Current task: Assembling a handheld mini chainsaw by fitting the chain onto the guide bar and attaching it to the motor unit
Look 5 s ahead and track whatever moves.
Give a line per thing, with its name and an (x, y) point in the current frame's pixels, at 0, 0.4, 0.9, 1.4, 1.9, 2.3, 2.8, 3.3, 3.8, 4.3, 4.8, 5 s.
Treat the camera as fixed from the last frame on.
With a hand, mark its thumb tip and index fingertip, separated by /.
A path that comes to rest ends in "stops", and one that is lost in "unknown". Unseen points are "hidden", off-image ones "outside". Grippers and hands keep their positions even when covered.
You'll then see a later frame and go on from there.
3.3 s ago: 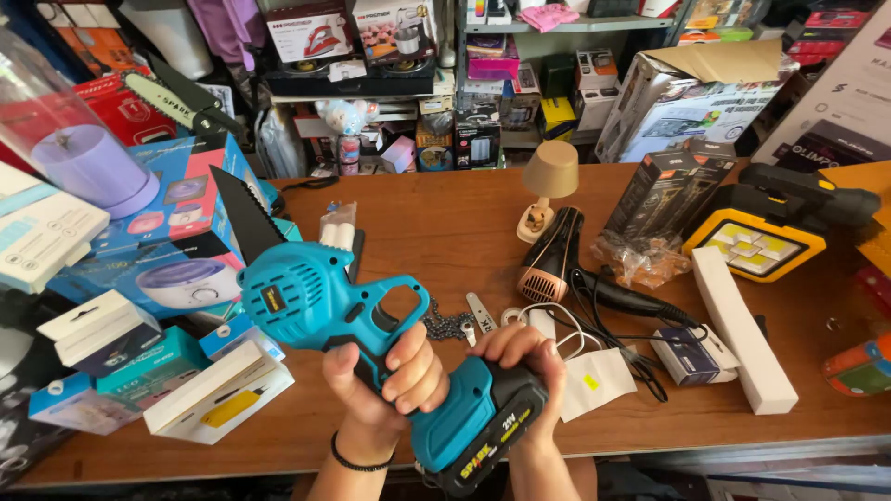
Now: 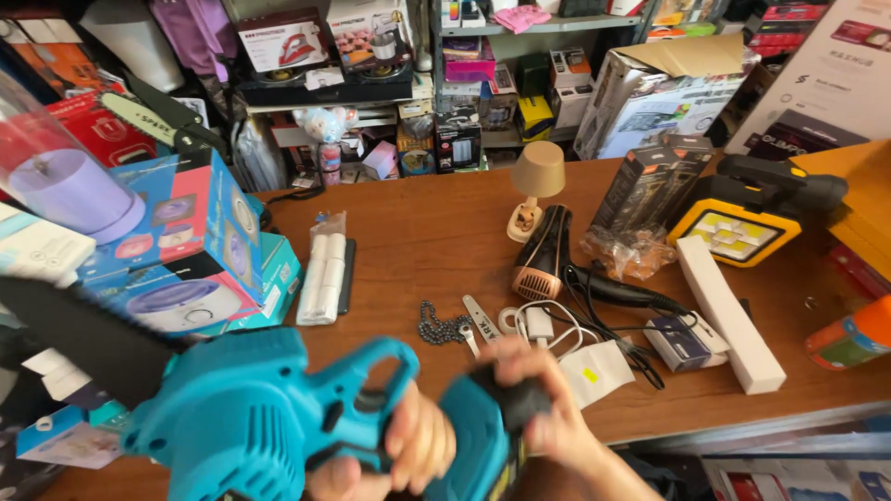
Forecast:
teal mini chainsaw body without bar: (271, 417) (296, 438) (312, 365) (370, 315) (365, 271) (368, 282) (383, 284) stops
black battery pack: (512, 411) (513, 373) (595, 307) (452, 306) (449, 279) (444, 279) (438, 281) (426, 277) (427, 269) stops
teal mini chainsaw with bar and chain: (195, 139) (195, 139) (195, 139) (195, 139) (195, 139) (195, 139) (195, 139) (195, 139) (195, 139) (196, 140) (215, 140) (235, 139)
left hand: (362, 463)/(397, 434) (386, 478)/(414, 420) (372, 385)/(397, 348) (406, 335)/(392, 328) (386, 305)/(391, 319) (357, 300)/(375, 319) (391, 294)/(404, 319) (386, 304)/(361, 298) (294, 103)/(232, 81) (145, 106)/(102, 92) (153, 100)/(152, 98) (180, 101)/(197, 92)
right hand: (536, 429)/(506, 376) (488, 381)/(459, 344) (645, 331)/(580, 281) (457, 311)/(459, 292) (451, 279)/(468, 258) (446, 275)/(458, 248) (446, 281)/(457, 259) (439, 281)/(448, 250) (434, 277)/(446, 242) stops

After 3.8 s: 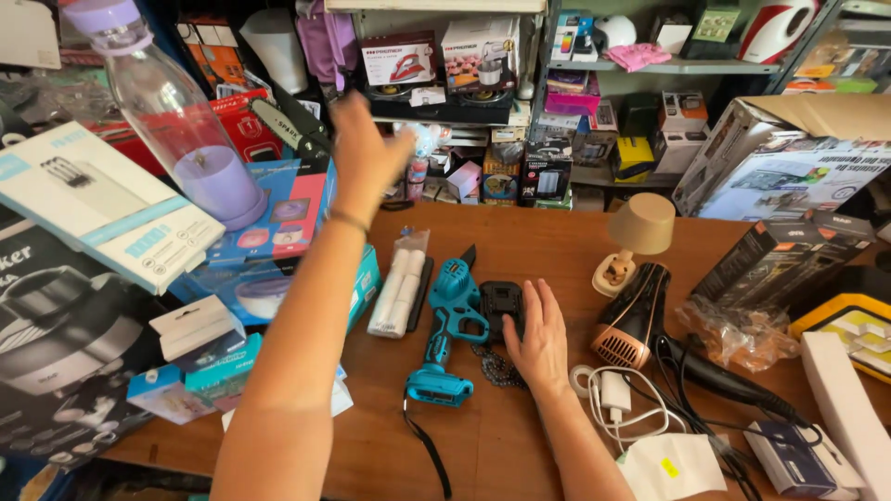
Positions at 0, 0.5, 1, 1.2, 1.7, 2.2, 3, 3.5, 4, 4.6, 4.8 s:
teal mini chainsaw with bar and chain: (312, 145) (316, 146) (331, 147) (348, 149) (398, 133) (475, 187) (537, 431) (520, 426) (512, 399) stops
black chainsaw side cover: hidden hidden hidden hidden (410, 123) (483, 138) (567, 438) (537, 442) (534, 418) stops
left hand: (411, 127)/(361, 101) (282, 112)/(253, 96) (289, 107)/(289, 105) (310, 111)/(326, 105) (374, 73)/(383, 61) (435, 38)/(433, 15) (540, 372)/(556, 362) (485, 391)/(496, 348) (440, 409)/(439, 387) (445, 412)/(427, 374) (441, 408)/(427, 379)
right hand: (509, 315)/(529, 283) (508, 310)/(529, 276) (508, 309)/(528, 276) (509, 310)/(529, 276) (513, 311)/(532, 277) (539, 309)/(554, 275) (559, 449)/(553, 433) (569, 449)/(563, 424) (527, 476)/(546, 435) (530, 465)/(544, 428) (527, 466)/(542, 432)

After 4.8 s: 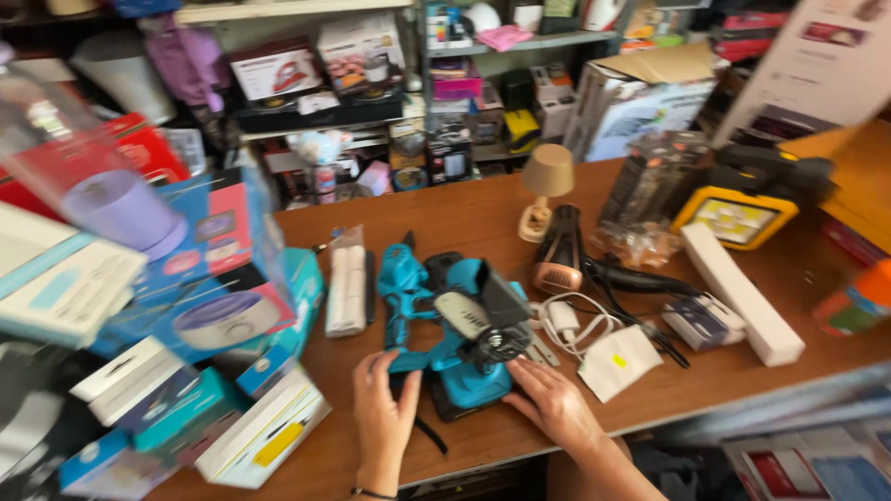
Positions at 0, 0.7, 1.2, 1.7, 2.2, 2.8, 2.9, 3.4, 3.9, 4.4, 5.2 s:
teal mini chainsaw with bar and chain: (476, 341) (465, 346) (467, 341) (467, 337) (466, 339) (465, 336) (463, 337) (463, 336) (459, 334) (467, 337) (468, 335)
small silver wrench: hidden hidden (539, 324) (515, 360) (514, 347) (513, 341) (511, 342) (512, 339) (512, 335) (511, 337) (502, 338)
black chainsaw side cover: (501, 344) (484, 352) (487, 345) (486, 343) (483, 352) stops
left hand: (415, 374)/(395, 352) (447, 369)/(434, 334) (458, 366)/(434, 326) (455, 349)/(465, 325) (453, 344)/(467, 336) (456, 343)/(460, 336) (454, 343)/(460, 334) (453, 344)/(459, 333) (453, 344)/(453, 335) (519, 346)/(477, 305) (509, 339)/(484, 309)
right hand: (504, 398)/(510, 364) (520, 357)/(528, 358) (572, 354)/(571, 354) (540, 364)/(543, 368) (544, 344)/(555, 338) (540, 334)/(548, 329) (539, 336)/(548, 330) (533, 337)/(553, 328) (532, 331)/(562, 317) (528, 339)/(549, 324) (510, 340)/(547, 310)

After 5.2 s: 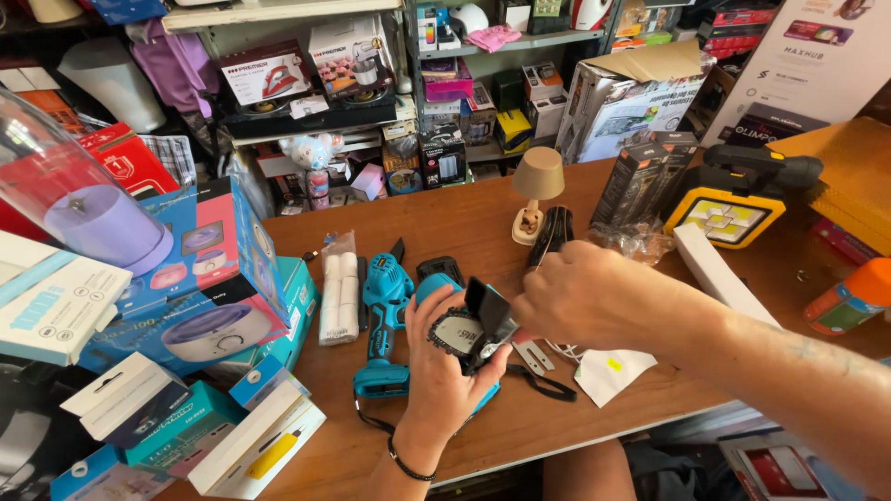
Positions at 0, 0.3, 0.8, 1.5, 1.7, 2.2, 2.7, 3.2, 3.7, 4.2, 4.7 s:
teal mini chainsaw with bar and chain: (466, 338) (453, 324) (458, 344) (458, 344) (458, 344) (458, 344) (458, 344) (458, 344) (458, 344) (461, 334) (462, 334)
small silver wrench: (501, 341) (519, 356) (553, 384) (350, 404) (353, 405) (340, 400) (344, 385) (352, 389) stops
small metal nut: hidden hidden (495, 346) (490, 340) (486, 342) (474, 341) (479, 338) (482, 338) (488, 338) (490, 335) (486, 326)
left hand: (508, 342)/(482, 311) (493, 344)/(472, 306) (505, 407)/(424, 350) (355, 423)/(350, 425) (351, 422)/(347, 421) (345, 413)/(338, 406) (351, 397)/(343, 384) (398, 392)/(391, 384) (436, 383)/(433, 375) (454, 366)/(448, 359) (449, 353)/(444, 348)
right hand: (509, 342)/(545, 312) (489, 345)/(515, 353) (559, 391)/(588, 382) (501, 350)/(502, 351) (493, 345)/(496, 349) (481, 342)/(489, 338) (489, 348)/(500, 342) (487, 344)/(499, 337) (488, 345)/(495, 336) (486, 347)/(503, 336) (480, 345)/(498, 337)

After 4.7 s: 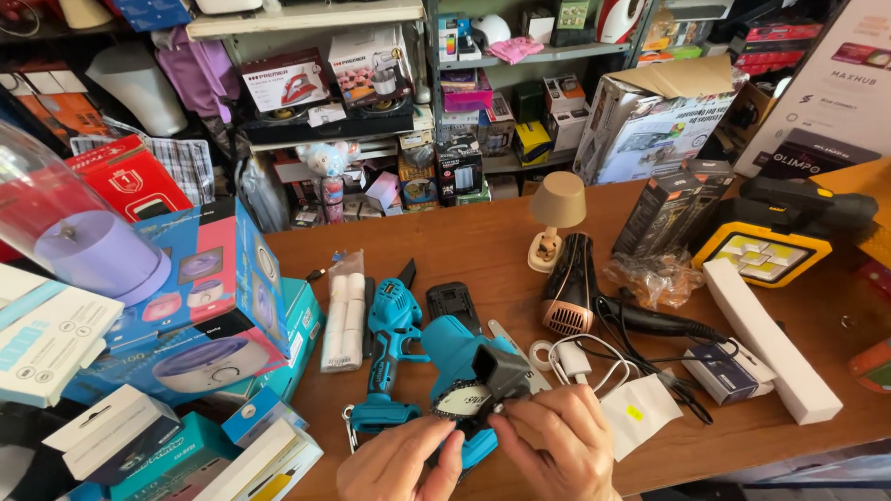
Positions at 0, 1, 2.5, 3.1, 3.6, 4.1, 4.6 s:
black chainsaw side cover: (480, 416) (481, 413) (483, 414) (477, 416) (484, 413) (479, 412) (495, 398)
left hand: (455, 424)/(449, 418) (471, 433)/(467, 425) (466, 440)/(461, 432) (471, 441)/(465, 432) (477, 442)/(471, 434) (472, 449)/(468, 440) (473, 471)/(464, 462)
right hand: (490, 415)/(509, 408) (494, 410)/(510, 402) (504, 418)/(516, 403) (499, 410)/(501, 406) (495, 421)/(518, 401) (505, 410)/(502, 406) (466, 486)/(467, 460)

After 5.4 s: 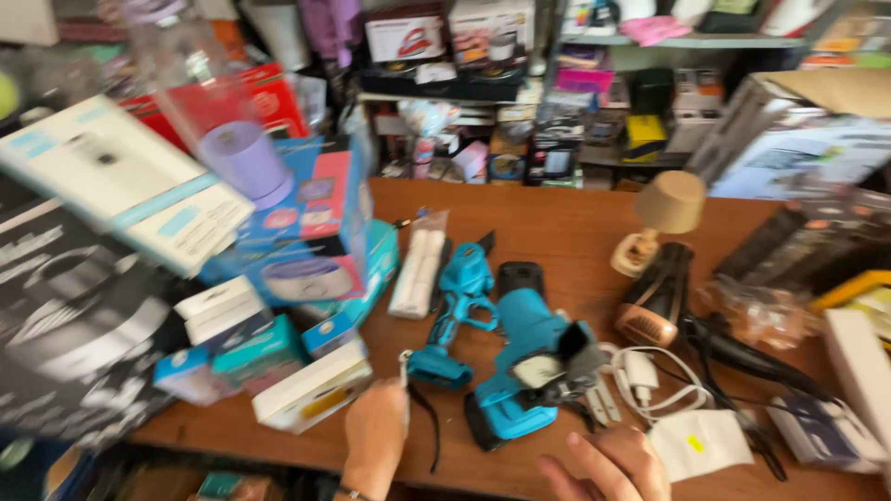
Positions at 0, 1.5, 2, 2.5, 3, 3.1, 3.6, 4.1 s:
black chainsaw side cover: (568, 385) (574, 391) (629, 440) (465, 420) (400, 360) (389, 347) (425, 355) (425, 355)
left hand: (394, 394)/(400, 400) (552, 384)/(548, 345) (532, 443)/(508, 402) (449, 449)/(443, 431) (397, 394)/(400, 371) (394, 397)/(398, 372) (519, 410)/(495, 354) (546, 385)/(532, 386)
right hand: (541, 457)/(576, 442) (524, 396)/(619, 352) (556, 462)/(701, 423) (584, 485)/(581, 442) (546, 452)/(617, 462) (547, 450)/(613, 454) (623, 400)/(627, 349) (618, 354)/(576, 339)

